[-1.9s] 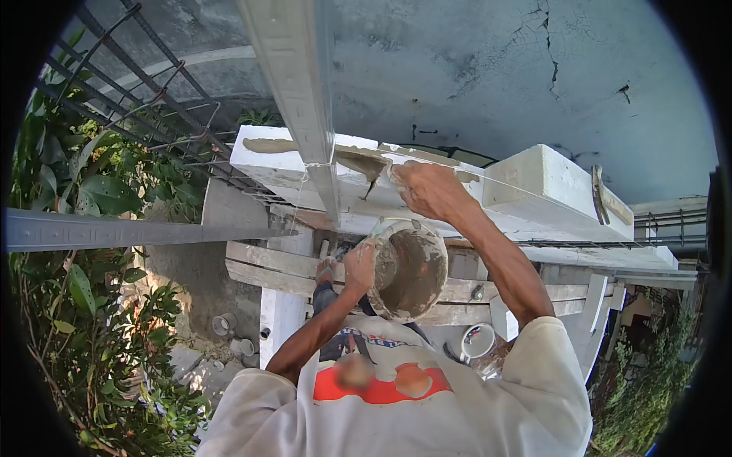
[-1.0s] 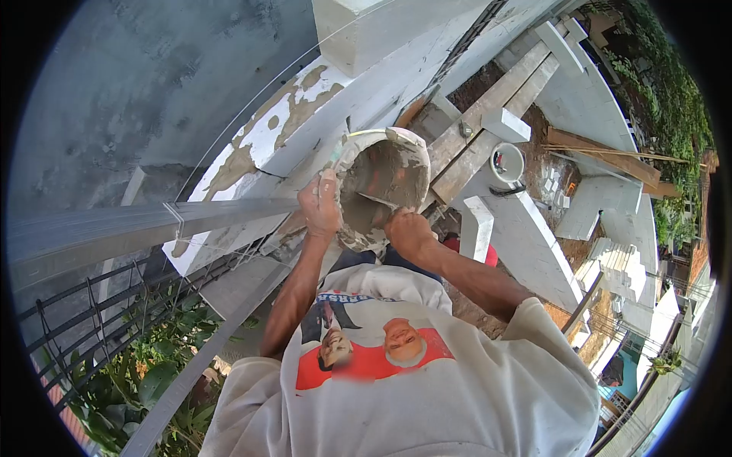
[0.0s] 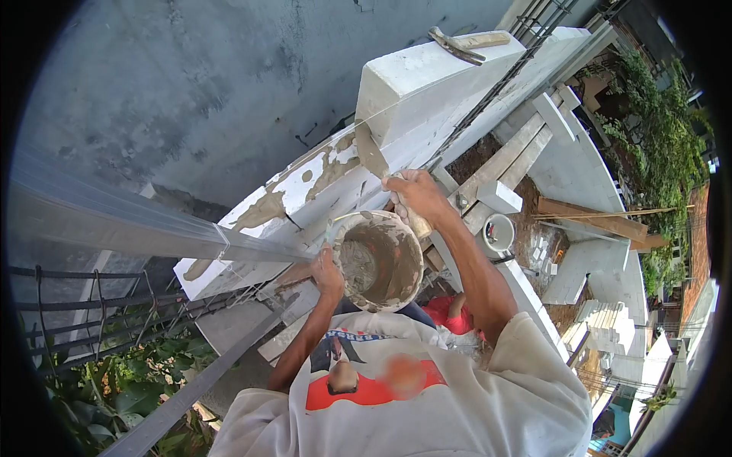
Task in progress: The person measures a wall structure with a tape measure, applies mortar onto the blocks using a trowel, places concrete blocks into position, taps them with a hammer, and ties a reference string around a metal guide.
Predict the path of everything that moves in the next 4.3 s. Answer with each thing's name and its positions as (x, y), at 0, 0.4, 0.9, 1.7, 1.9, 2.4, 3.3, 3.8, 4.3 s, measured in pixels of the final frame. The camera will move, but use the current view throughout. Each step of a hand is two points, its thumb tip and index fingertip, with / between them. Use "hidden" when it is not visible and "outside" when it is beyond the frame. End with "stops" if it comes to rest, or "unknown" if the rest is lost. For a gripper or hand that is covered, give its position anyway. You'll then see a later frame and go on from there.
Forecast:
white mortar bucket: (376, 260) (374, 261) (374, 260) (378, 251) (380, 247) (385, 239) (386, 241) (373, 261) (395, 253)
wooden-handled trowel: (383, 171) (413, 143) (417, 171) (434, 176) (404, 176) (415, 240) (387, 272) (376, 157) (398, 231)
left hand: (325, 247)/(335, 251) (326, 248)/(335, 251) (327, 249)/(336, 257) (326, 238)/(337, 252) (329, 233)/(340, 244) (337, 220)/(346, 232) (338, 220)/(347, 228) (331, 240)/(339, 245) (347, 234)/(359, 234)
right hand: (385, 181)/(388, 191) (427, 143)/(422, 158) (434, 176)/(431, 193) (453, 174)/(451, 193) (425, 177)/(426, 194) (435, 264)/(439, 255) (401, 293)/(401, 292) (388, 202)/(395, 181) (402, 269)/(411, 247)

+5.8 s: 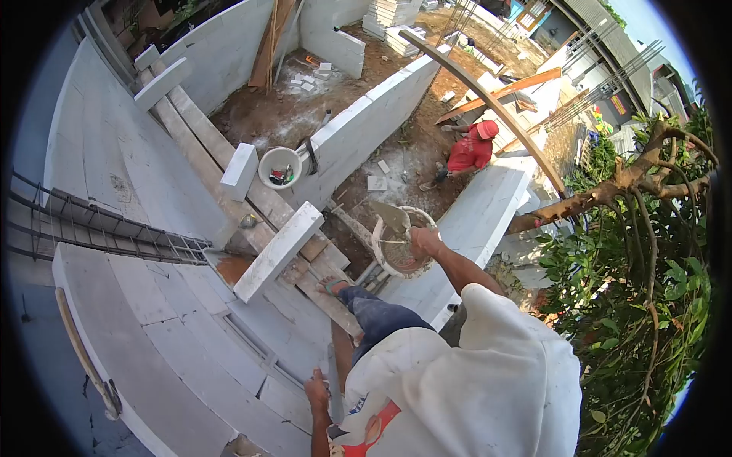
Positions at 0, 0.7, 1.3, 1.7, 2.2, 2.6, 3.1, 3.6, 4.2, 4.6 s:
white mortar bucket: (405, 242) (419, 282) (387, 242) (365, 222) (355, 214) (322, 191) hidden hidden hidden hidden
wooden-handled trowel: (399, 222) (416, 259) (395, 238) (372, 220) (363, 210) (317, 179) (267, 203) stops
left hand: (316, 367)/(326, 379) (332, 366)/(329, 371) (359, 363)/(354, 361) (354, 348)/(347, 354) (351, 339)/(347, 346) (358, 337)/(352, 344) (358, 333)/(354, 339) (298, 306)/(287, 311) (261, 279)/(250, 267) (274, 275)/(257, 270)
right hand: (412, 244)/(413, 237) (429, 277)/(429, 273) (397, 250)/(407, 240) (377, 230)/(384, 219) (368, 217)/(370, 199) (319, 187)/(322, 182) (267, 209)/(271, 206) (271, 257)/(253, 241) (285, 253)/(269, 245) (282, 254)/(266, 243)

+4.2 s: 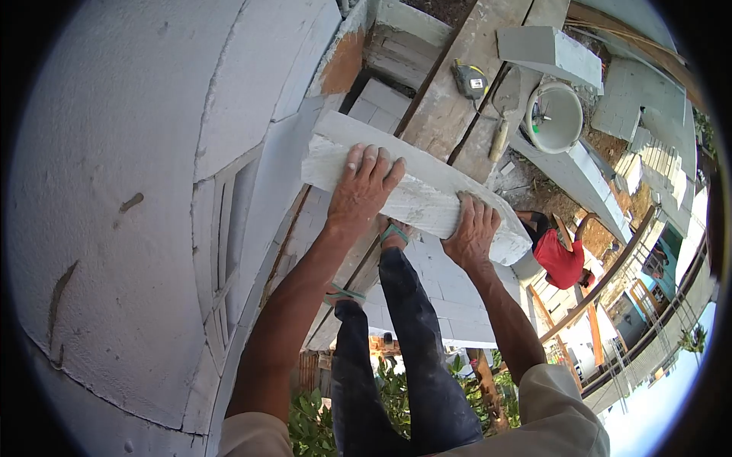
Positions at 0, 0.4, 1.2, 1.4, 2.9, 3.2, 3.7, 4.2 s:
long white concrete block: (416, 189) (418, 185) (426, 194) (426, 194) (403, 250) (411, 255) (418, 248) (420, 228)
left hand: (377, 187)/(400, 157) (398, 221)/(398, 182) (379, 293)/(369, 261) (325, 243)/(306, 228) (313, 261)/(308, 223) (318, 273)/(309, 234) (318, 236)/(311, 232) (319, 193)/(304, 206)
right hand: (451, 225)/(465, 191) (449, 222)/(468, 182) (533, 207)/(548, 191) (549, 227)/(564, 222) (495, 285)/(494, 261) (498, 281)/(495, 259) (504, 243)/(494, 248) (505, 207)/(503, 218)

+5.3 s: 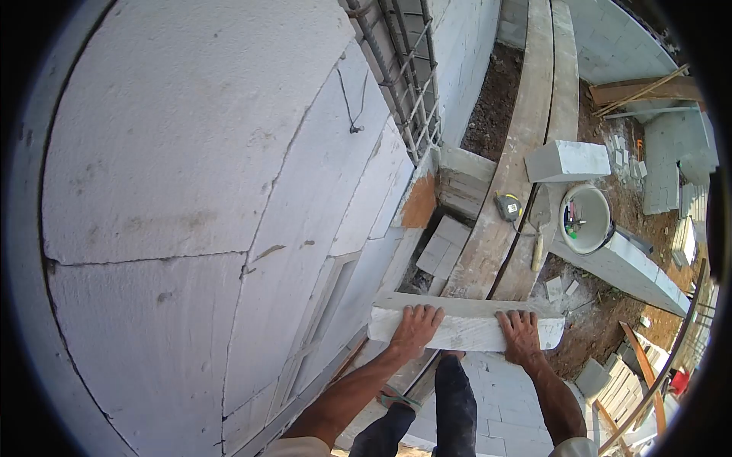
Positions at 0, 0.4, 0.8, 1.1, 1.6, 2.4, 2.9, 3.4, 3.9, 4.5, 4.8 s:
long white concrete block: (467, 324) (434, 432) outside hidden hidden hidden hidden hidden hidden hidden hidden
left hand: (420, 334)/(438, 309) outside/(380, 437) outside unknown
right hand: (511, 345)/(501, 315) (510, 437)/(482, 415) outside unknown

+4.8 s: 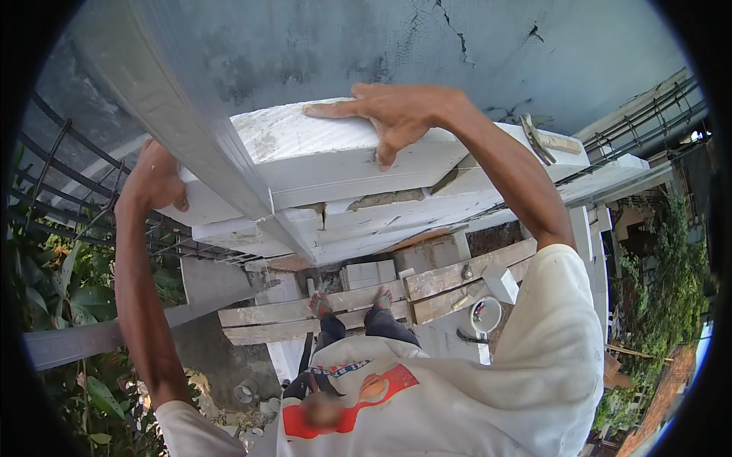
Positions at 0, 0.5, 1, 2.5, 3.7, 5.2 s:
long white concrete block: (315, 154) (313, 166) (318, 164) (365, 172) (373, 167) (358, 178)
wooden-handled claw hammer: (549, 141) (549, 141) (549, 141) (543, 139) (523, 85) (509, 104)
left hand: (182, 217)/(191, 150) (190, 217)/(191, 169) (190, 217)/(196, 160) (411, 196)/(426, 133) (409, 182)/(422, 121) (408, 179)/(414, 122)
right hand: (395, 169)/(320, 114) (384, 176)/(316, 133) (388, 179)/(320, 134) (558, 151)/(558, 135) (542, 124)/(529, 88) (528, 145)/(516, 110)

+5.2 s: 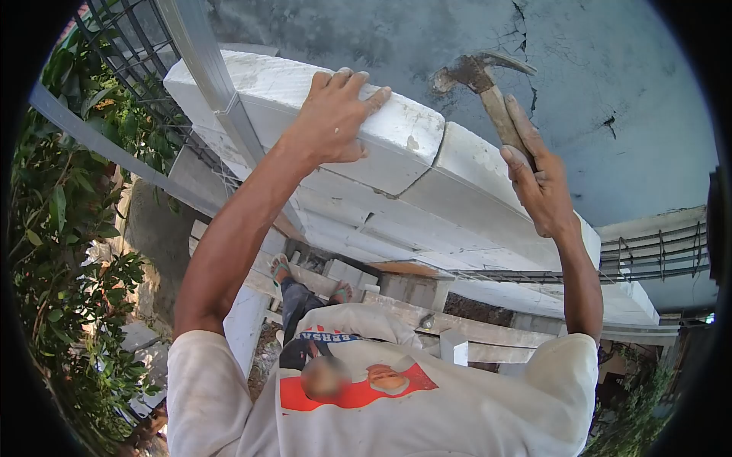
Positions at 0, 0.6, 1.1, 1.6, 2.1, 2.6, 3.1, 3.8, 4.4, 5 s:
wooden-handled claw hammer: (496, 109) (391, 18) outside (336, 53) (469, 117) (488, 112) (470, 123) (449, 266) (410, 347) hidden
left hand: (359, 146)/(386, 92) (358, 124)/(379, 92) (364, 126)/(373, 91) (363, 129)/(375, 98) (360, 146)/(387, 95) (360, 145)/(386, 94) (360, 140)/(384, 90) (361, 149)/(386, 94) (389, 204)/(394, 193) (309, 294)/(300, 285)
right hand: (500, 159)/(501, 116) (414, 55)/(415, 14) (339, 23)/outside (369, 77)/(345, 42) (494, 150)/(501, 102) (495, 164)/(496, 120) (488, 162)/(483, 111) (420, 275)/(425, 273) (400, 352)/(398, 358) (320, 365)/(322, 370)

